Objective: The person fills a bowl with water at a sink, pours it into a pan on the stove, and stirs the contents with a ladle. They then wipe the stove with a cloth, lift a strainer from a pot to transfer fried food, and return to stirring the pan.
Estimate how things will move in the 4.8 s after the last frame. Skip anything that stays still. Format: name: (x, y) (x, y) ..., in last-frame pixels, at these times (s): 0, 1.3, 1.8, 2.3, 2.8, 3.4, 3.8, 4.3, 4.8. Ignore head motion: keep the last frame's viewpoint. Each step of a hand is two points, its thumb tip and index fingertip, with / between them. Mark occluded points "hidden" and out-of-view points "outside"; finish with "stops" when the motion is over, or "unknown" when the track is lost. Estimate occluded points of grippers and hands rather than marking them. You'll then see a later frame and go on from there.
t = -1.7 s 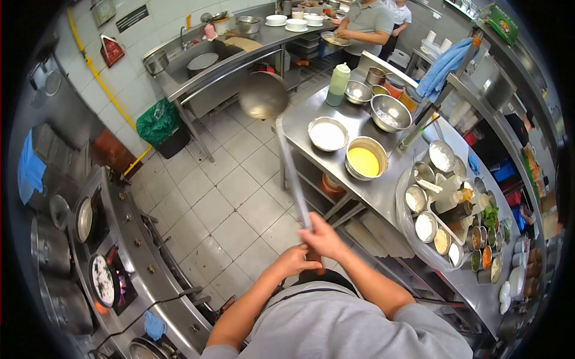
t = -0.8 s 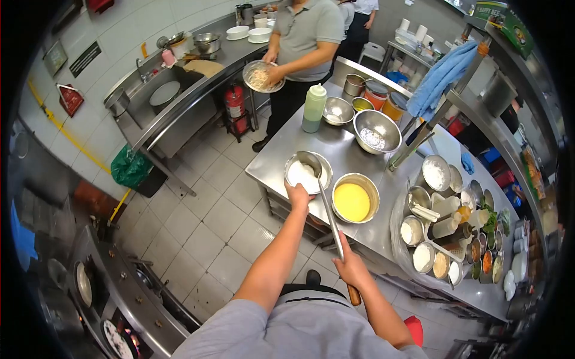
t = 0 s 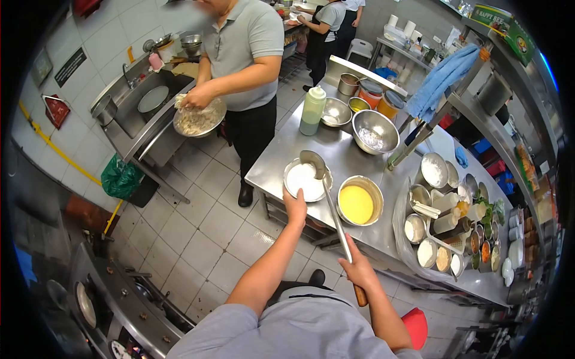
long steel ladle with wooden handle: (335, 219) (334, 229) (330, 218) (344, 217) (343, 212) (340, 200) (321, 189) (327, 192) (317, 189)
steel bowl of white slurry: (307, 180) (302, 176) (300, 176) (302, 178) (301, 177) (297, 159) (295, 154) (295, 152) (292, 147)
left hand: (299, 188)/(286, 179) (286, 177)/(285, 170) (296, 190)/(281, 182) (283, 177)/(284, 172) (298, 188)/(284, 182) (279, 158)/(279, 152) (289, 165)/(278, 157) (276, 144)/(273, 138) (282, 156)/(276, 148)
right hand: (340, 261)/(349, 232) (352, 269)/(353, 238) (340, 256)/(345, 226) (368, 254)/(364, 225) (358, 242)/(356, 214) (359, 234)/(356, 203) (328, 228)/(335, 200) (342, 233)/(344, 203) (331, 230)/(334, 202)

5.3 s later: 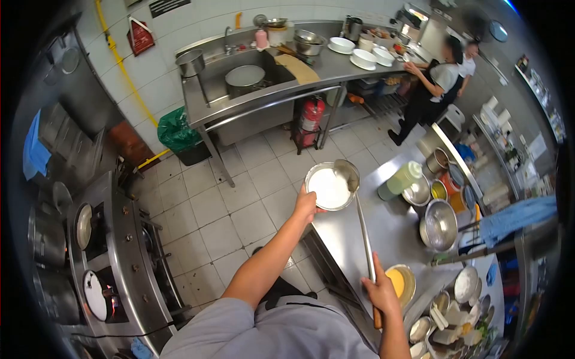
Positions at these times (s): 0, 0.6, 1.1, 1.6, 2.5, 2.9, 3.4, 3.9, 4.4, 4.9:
long steel ladle with wooden handle: (366, 238) (262, 138) (242, 87) (262, 50) (259, 50) (249, 57) (199, 82) (127, 160) (89, 255) (85, 268)
steel bowl of white slurry: (330, 186) (233, 111) (227, 72) (237, 54) (232, 57) (218, 61) (164, 98) (103, 201) (100, 290) (117, 320)
left hand: (317, 194)/(315, 179) (223, 119)/(220, 110) (223, 78)/(218, 74) (231, 58)/(226, 56) (228, 62)/(221, 61) (215, 65)/(207, 66) (162, 104)/(150, 111) (110, 209)/(98, 219) (109, 293)/(109, 309) (123, 319)/(129, 335)
right hand: (363, 279)/(375, 253) (274, 172)/(277, 146) (247, 105)/(251, 90) (270, 57)/(269, 51) (270, 57)/(266, 50) (269, 63)/(259, 55) (225, 82)/(219, 79) (145, 145)/(139, 152) (96, 249)/(89, 254) (86, 261)/(87, 261)

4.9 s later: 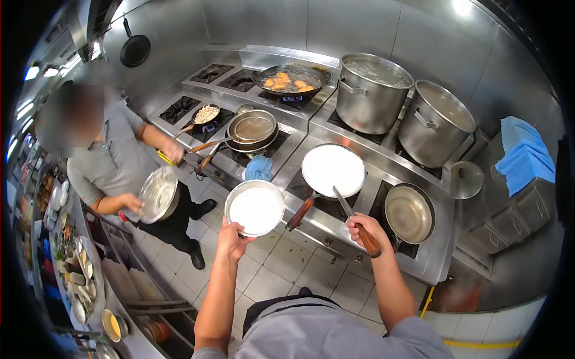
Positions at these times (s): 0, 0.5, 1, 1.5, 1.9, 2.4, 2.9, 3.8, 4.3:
long steel ladle with wooden handle: (346, 206) (356, 198) (361, 202) (353, 213) (362, 198) (360, 208) (351, 208) (355, 208) (364, 199)
steel bowl of white slurry: (255, 208) (277, 176) (302, 149) (310, 144) (313, 142) (316, 137) (313, 137) (318, 124) (322, 124)
left hand: (241, 225)/(235, 206) (263, 188)/(260, 172) (288, 159)/(284, 144) (298, 154)/(291, 136) (302, 151)/(295, 134) (306, 146)/(297, 128) (305, 145)/(293, 127) (310, 134)/(301, 114) (312, 132)/(304, 113)
right hand: (351, 215)/(351, 216) (355, 222)/(356, 206) (363, 230)/(372, 208) (360, 227)/(354, 221) (362, 226)/(365, 206) (361, 229)/(366, 213) (355, 231)/(353, 216) (357, 227)/(354, 217) (365, 227)/(366, 207)

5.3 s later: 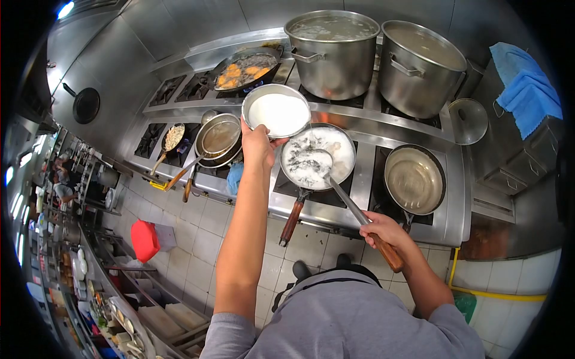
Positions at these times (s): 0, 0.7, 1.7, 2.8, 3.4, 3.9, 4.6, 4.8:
long steel ladle with wooden handle: (352, 207) (360, 171) (355, 199) (355, 212) (363, 173) (367, 195) (358, 180) (353, 172)
right hand: (362, 228)/(354, 211) (372, 201)/(374, 172) (365, 223)/(356, 206) (365, 225)/(362, 225) (370, 203)/(366, 182) (378, 218)/(376, 209) (369, 215)/(368, 191) (365, 203)/(365, 178)

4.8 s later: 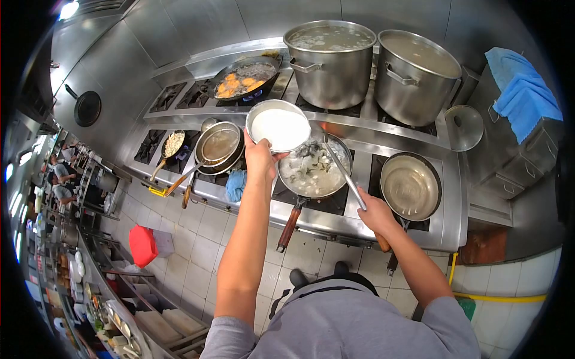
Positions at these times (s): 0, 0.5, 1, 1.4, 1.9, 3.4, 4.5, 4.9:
long steel ladle with wooden handle: (349, 180) (349, 216) (357, 188) (363, 186) (353, 213) (354, 210) (369, 204) (345, 208)
steel bowl of white slurry: (278, 126) (275, 128) (278, 128) (276, 128) (277, 129) (274, 130) (280, 135) (273, 136)
left hand: (270, 141)/(254, 119) (267, 143)/(251, 122) (269, 143)/(253, 122) (269, 143)/(252, 122) (269, 144)/(253, 122) (266, 145)/(251, 124) (271, 150)/(255, 129) (265, 151)/(249, 131)
right hand: (360, 209)/(361, 185) (358, 229)/(351, 225) (367, 222)/(364, 198) (376, 209)/(374, 186) (364, 228)/(355, 222) (363, 233)/(355, 219) (381, 222)/(377, 217) (353, 214)/(350, 215)

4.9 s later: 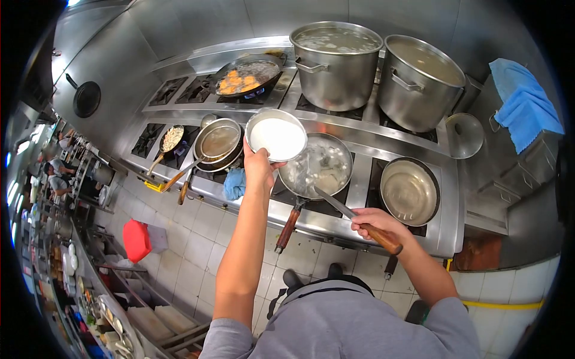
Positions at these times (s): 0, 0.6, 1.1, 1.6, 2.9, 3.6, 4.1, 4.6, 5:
long steel ladle with wooden handle: (346, 211) (355, 197) (348, 216) (353, 190) (350, 208) (338, 192) (344, 220) (357, 189) (361, 180)
right hand: (354, 218)/(351, 218) (370, 225)/(368, 201) (357, 229)/(349, 225) (358, 222)/(355, 198) (360, 234)/(354, 228) (349, 218)/(348, 197) (356, 233)/(348, 228) (364, 222)/(359, 200) (374, 207)/(372, 183)

